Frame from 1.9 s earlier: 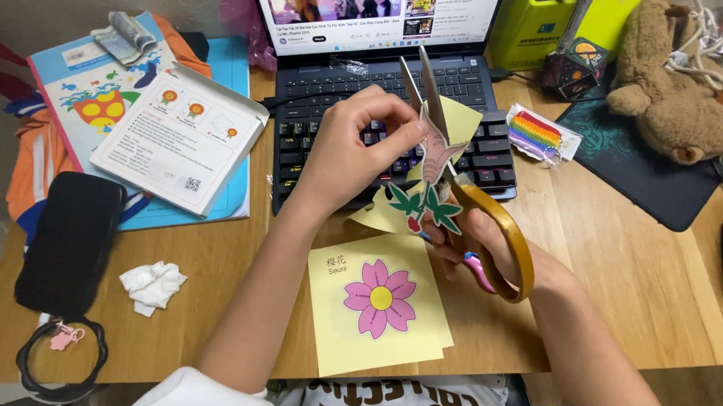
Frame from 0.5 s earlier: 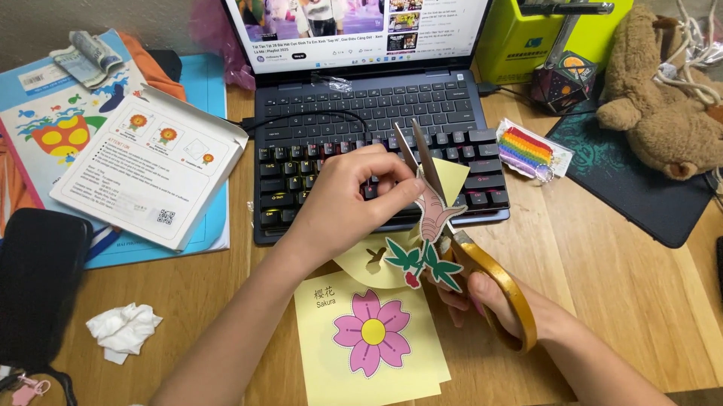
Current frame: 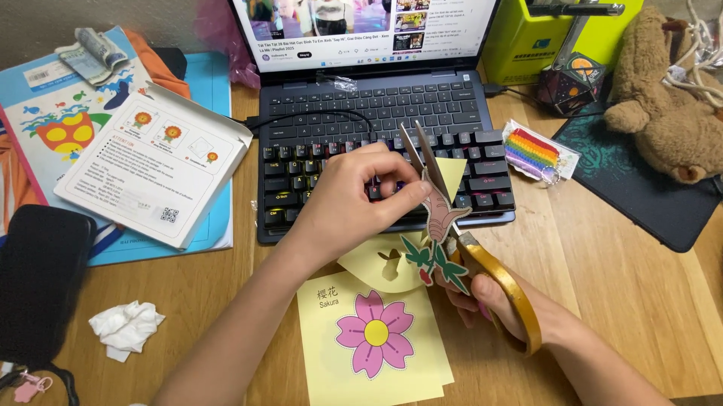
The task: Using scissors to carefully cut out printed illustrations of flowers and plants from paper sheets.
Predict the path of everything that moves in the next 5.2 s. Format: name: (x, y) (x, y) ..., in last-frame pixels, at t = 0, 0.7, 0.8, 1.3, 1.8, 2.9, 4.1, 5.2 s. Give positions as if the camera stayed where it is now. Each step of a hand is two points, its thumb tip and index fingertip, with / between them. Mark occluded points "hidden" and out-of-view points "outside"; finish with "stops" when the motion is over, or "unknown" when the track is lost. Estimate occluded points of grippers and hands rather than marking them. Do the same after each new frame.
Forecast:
ginseng plant paper cutout: (436, 235) (446, 238) (447, 237) (446, 236) (447, 237) (440, 241) (413, 234) (413, 235)
right hand: (482, 281)/(427, 286) (475, 281)/(445, 290) (476, 280)/(444, 287) (479, 274)/(444, 296) (479, 276)/(446, 294) (482, 287)/(464, 293) (492, 290)/(440, 278) (498, 290)/(437, 276)

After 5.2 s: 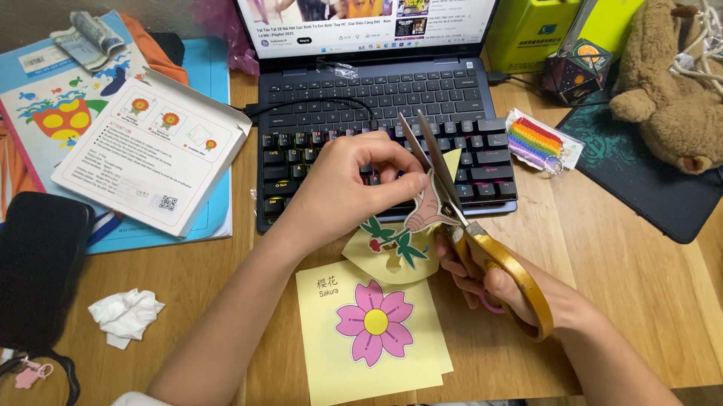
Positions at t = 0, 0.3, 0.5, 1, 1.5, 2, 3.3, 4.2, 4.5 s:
large gold-handled scissors: (471, 231) (470, 233) (470, 233) (470, 242) (469, 243) (497, 205) (510, 196) (500, 201) (499, 205)
ginseng plant paper cutout: (412, 223) (403, 223) (400, 222) (385, 225) (376, 223) (371, 182) (355, 156) (326, 134) (329, 153)
yellow Ginseng paper sheet: (401, 248) (404, 248) (404, 248) (403, 248) (406, 248) (419, 270) stops
left hand: (421, 180)/(420, 186) (417, 183)/(416, 189) (414, 187)/(413, 192) (405, 195)/(406, 204) (403, 195)/(396, 209) (380, 131)/(379, 145) (336, 128)/(341, 88) (296, 155)/(312, 140) (343, 208)/(350, 187)
right hand: (498, 278)/(436, 266) (494, 279)/(434, 267) (493, 281)/(442, 271) (497, 292)/(460, 279) (493, 292)/(472, 282) (538, 239)/(469, 258) (546, 227)/(472, 237) (535, 234)/(470, 246) (532, 243)/(466, 249)

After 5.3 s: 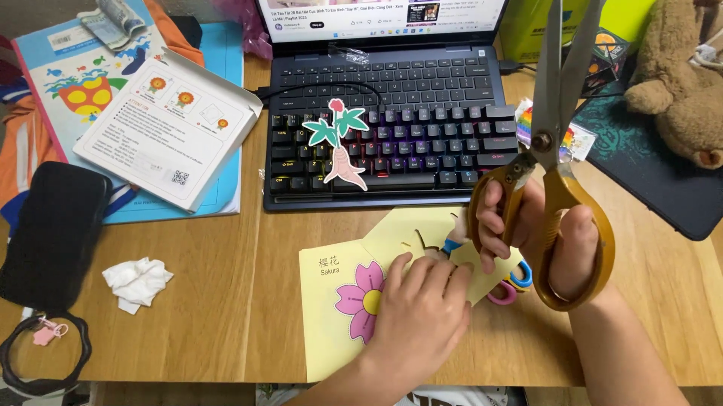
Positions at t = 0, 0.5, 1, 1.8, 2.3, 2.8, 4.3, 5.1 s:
large gold-handled scissors: (547, 164) (582, 148) (573, 138) (548, 142) (538, 148) (526, 154) (534, 150) (582, 142)
yellow Ginseng paper sheet: (435, 242) (457, 254) (221, 276) (203, 258) (160, 219) (196, 239) stops
yellow Sakura sheet with pink flower: (350, 304) (350, 304) (350, 304) (350, 304) (350, 304) (350, 304) (359, 294) (424, 110)
left hand: (462, 302)/(466, 272) (484, 313)/(496, 286) (223, 320)/(198, 291) (235, 299)/(221, 276) (96, 220)/(133, 194) (107, 233)/(106, 209) (345, 273)/(335, 213) (387, 90)/(372, 60)
right hand: (584, 208)/(492, 210) (633, 199)/(519, 192) (613, 177)/(514, 182) (578, 178)/(500, 184) (573, 188)/(492, 191) (560, 192)/(482, 199) (569, 190)/(487, 193) (588, 171)/(522, 169)

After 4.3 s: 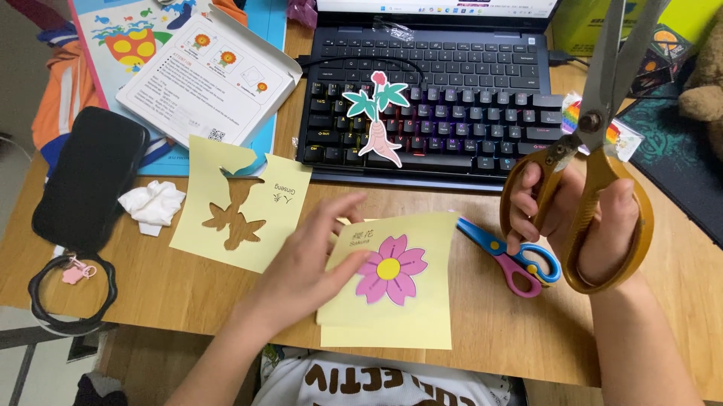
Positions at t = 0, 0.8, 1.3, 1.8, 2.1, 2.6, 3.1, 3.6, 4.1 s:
large gold-handled scissors: (587, 144) (638, 142) (665, 152) (655, 158) (660, 146) (683, 99) (688, 102) (538, 148) (489, 171)
yellow Sakura sheet with pink flower: (387, 272) (484, 87) (513, 78) (499, 94) (497, 85) (492, 84) (476, 88) outside outside
left hand: (368, 253)/(365, 192) (437, 69)/(424, 37) (465, 69)/(453, 47) (453, 74)/(440, 46) (447, 67)/(435, 40) (426, 106)/(431, 67) (436, 109)/(439, 66) (389, 36)/outside (275, 5)/outside
right hand: (627, 186)/(525, 186) (643, 172)/(564, 167) (591, 161)/(603, 159) (569, 167)/(601, 162) (575, 149)/(614, 146) (601, 98)/(640, 95) (591, 121)/(608, 121) (525, 173)/(487, 180) (493, 194)/(450, 212)

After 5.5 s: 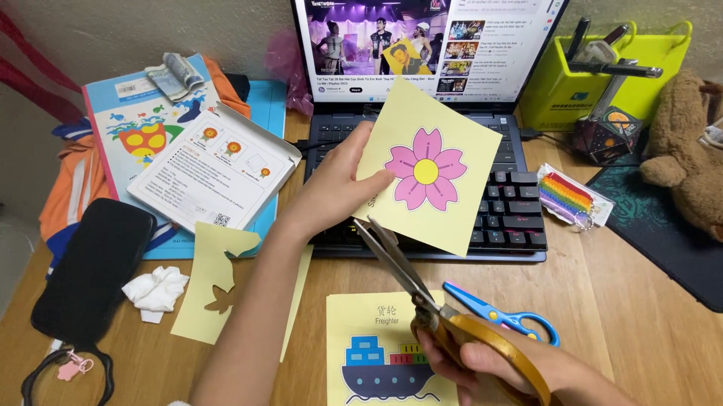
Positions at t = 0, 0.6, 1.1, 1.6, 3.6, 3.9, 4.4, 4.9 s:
large gold-handled scissors: (438, 316) (441, 321) (452, 303) (454, 302) outside outside (504, 386) (497, 369)
yellow Sakura sheet with pink flower: (426, 169) (450, 207) (447, 210) (442, 200) (376, 275) (408, 246) (446, 211) (436, 210)
left hand: (392, 170)/(397, 141) (416, 205)/(425, 176) (426, 204)/(426, 176) (414, 194)/(420, 165) (343, 293)/(332, 251) (371, 270)/(356, 227) (418, 257)/(386, 211) (445, 281)/(421, 244)
right hand: (463, 339)/(435, 334) (475, 347)/(415, 368) (493, 325)/(434, 354) (499, 326)/(438, 354) outside outside outside outside/(449, 378)

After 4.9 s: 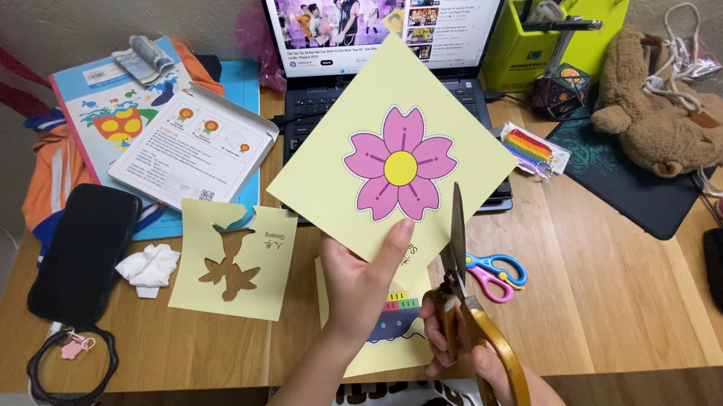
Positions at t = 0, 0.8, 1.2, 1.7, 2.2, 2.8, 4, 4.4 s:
large gold-handled scissors: (461, 302) (448, 307) (444, 304) (457, 342) (445, 359) (456, 296) (439, 255) (438, 256)
yellow Sakura sheet with pink flower: (396, 165) (386, 166) (380, 169) (396, 225) (383, 249) (395, 188) (380, 157) (380, 160)
left hand: (408, 226)/(386, 197) (400, 227)/(394, 220) (393, 228)/(387, 217) (404, 270)/(402, 243) (394, 294)/(386, 260) (410, 236)/(397, 202) (397, 203)/(391, 183) (398, 203)/(393, 189)
right hand: (478, 347)/(422, 319) (459, 350)/(413, 338) (457, 348)/(422, 339) (451, 347)/(431, 360) (470, 396)/(412, 388) (473, 336)/(429, 332) (448, 284)/(418, 290) (448, 282)/(419, 293)

